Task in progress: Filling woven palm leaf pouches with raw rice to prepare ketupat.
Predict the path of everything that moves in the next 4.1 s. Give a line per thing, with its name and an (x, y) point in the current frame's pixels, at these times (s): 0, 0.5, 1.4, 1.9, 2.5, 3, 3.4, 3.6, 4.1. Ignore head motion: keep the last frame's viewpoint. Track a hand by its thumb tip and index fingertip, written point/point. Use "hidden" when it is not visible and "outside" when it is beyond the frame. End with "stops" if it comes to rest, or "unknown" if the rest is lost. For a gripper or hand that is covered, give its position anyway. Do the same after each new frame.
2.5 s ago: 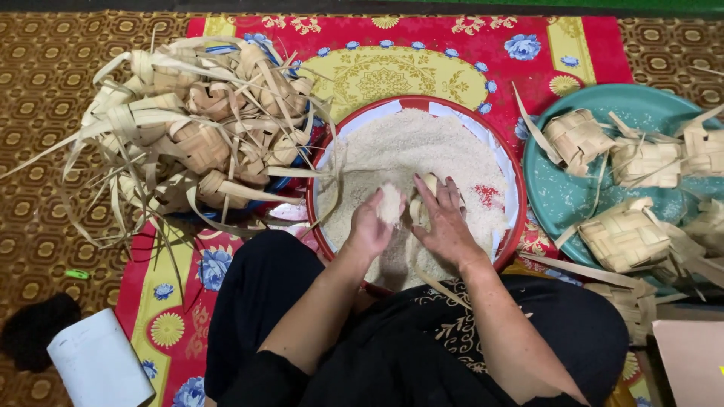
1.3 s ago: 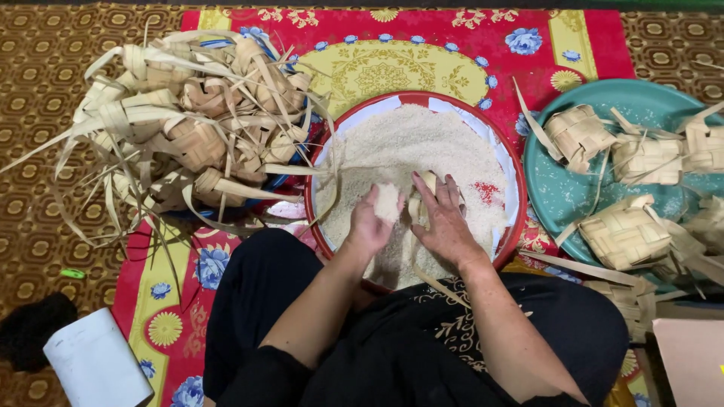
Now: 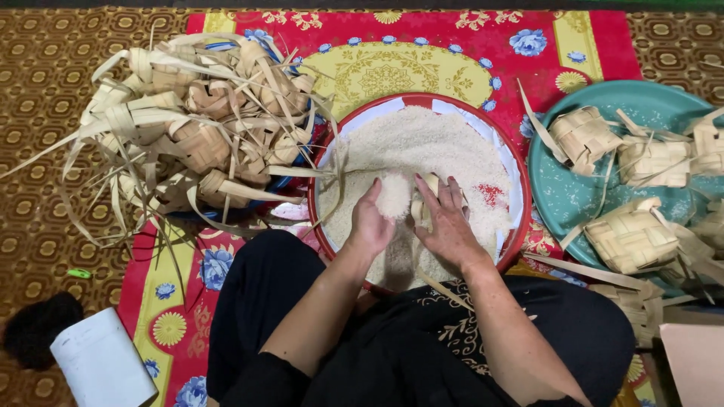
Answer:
left hand: (377, 179)/(390, 175) (386, 183)/(372, 172) (402, 184)/(410, 174) (389, 197)/(391, 195) (383, 182)/(396, 173) (379, 195)/(367, 190) (381, 193)/(395, 198) (378, 182)/(389, 178) (400, 179)/(384, 162)

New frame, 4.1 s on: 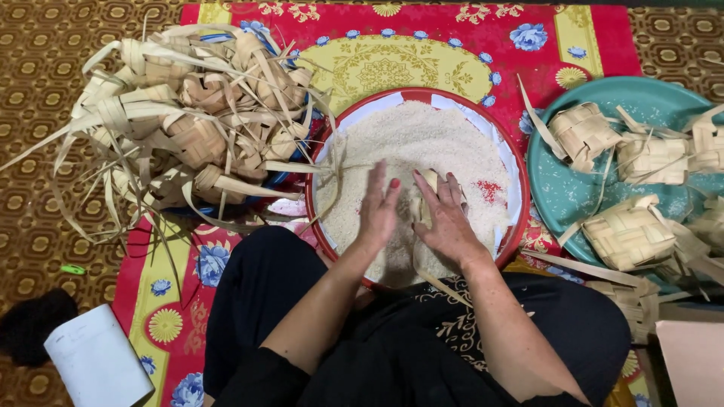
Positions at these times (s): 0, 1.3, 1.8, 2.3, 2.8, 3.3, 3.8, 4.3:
left hand: (398, 177)/(382, 160) (387, 189)/(380, 178) (418, 195)/(423, 176) (415, 200)/(409, 198) (415, 208)/(409, 207) (385, 202)/(369, 191) (415, 245)/(387, 203) (384, 211)/(370, 201)
right hand: (418, 226)/(416, 172) (415, 219)/(420, 171) (421, 211)/(435, 170) (412, 224)/(401, 184) (403, 225)/(406, 170) (398, 223)/(408, 165) (405, 223)/(408, 169) (402, 225)/(402, 173)

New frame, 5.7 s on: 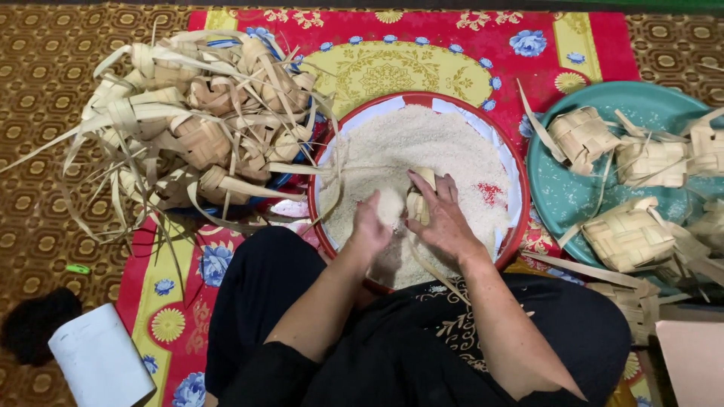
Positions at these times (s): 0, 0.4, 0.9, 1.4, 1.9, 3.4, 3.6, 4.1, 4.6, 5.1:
left hand: (376, 188)/(388, 192) (385, 173)/(398, 163) (384, 187)/(372, 183) (367, 182)/(382, 179) (397, 170)/(403, 154) (393, 169)/(397, 155) (383, 176)/(370, 163) (386, 197)/(396, 201) (379, 174)/(391, 164) (383, 181)/(370, 172)

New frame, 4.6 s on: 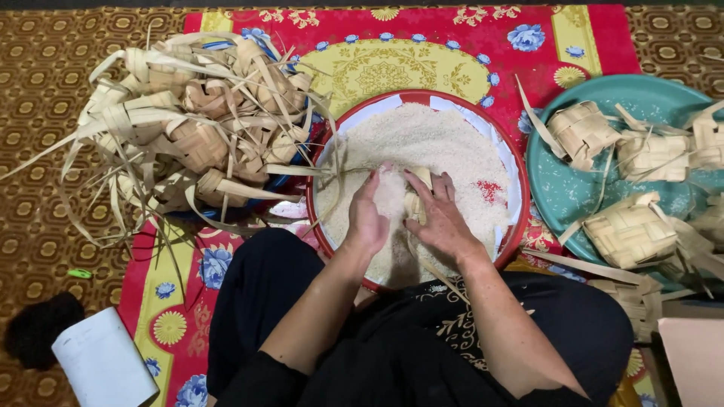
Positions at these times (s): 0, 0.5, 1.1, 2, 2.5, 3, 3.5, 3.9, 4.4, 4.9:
left hand: (375, 173)/(387, 163) (380, 181)/(367, 172) (374, 189)/(390, 188) (381, 201)/(373, 195) (369, 184)/(381, 182) (398, 180)/(397, 157) (414, 219)/(403, 205) (370, 182)/(377, 177) (403, 183)/(400, 161) (405, 203)/(387, 185)

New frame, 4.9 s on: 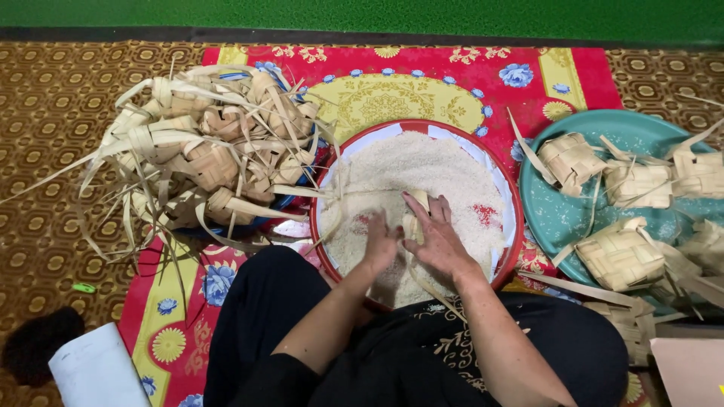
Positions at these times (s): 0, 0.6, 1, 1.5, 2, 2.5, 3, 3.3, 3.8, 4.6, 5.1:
left hand: (402, 226)/(385, 207) (373, 200)/(383, 195) (390, 199)/(394, 183) (393, 234)/(383, 220) (382, 212)/(390, 218) (391, 203)/(397, 188) (394, 240)/(388, 226) (399, 233)/(400, 231) (386, 192)/(388, 182) (396, 235)/(380, 217) (374, 205)/(381, 204)

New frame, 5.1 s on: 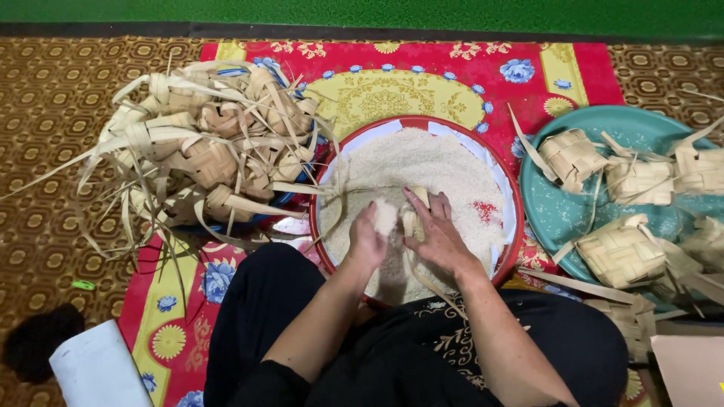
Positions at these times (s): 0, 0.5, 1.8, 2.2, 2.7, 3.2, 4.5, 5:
left hand: (372, 201)/(380, 200) (400, 200)/(390, 181) (376, 283)/(352, 225) (386, 265)/(374, 218) (368, 250)/(344, 227) (400, 233)/(392, 203) (424, 291)/(427, 289) (407, 262)/(401, 263)

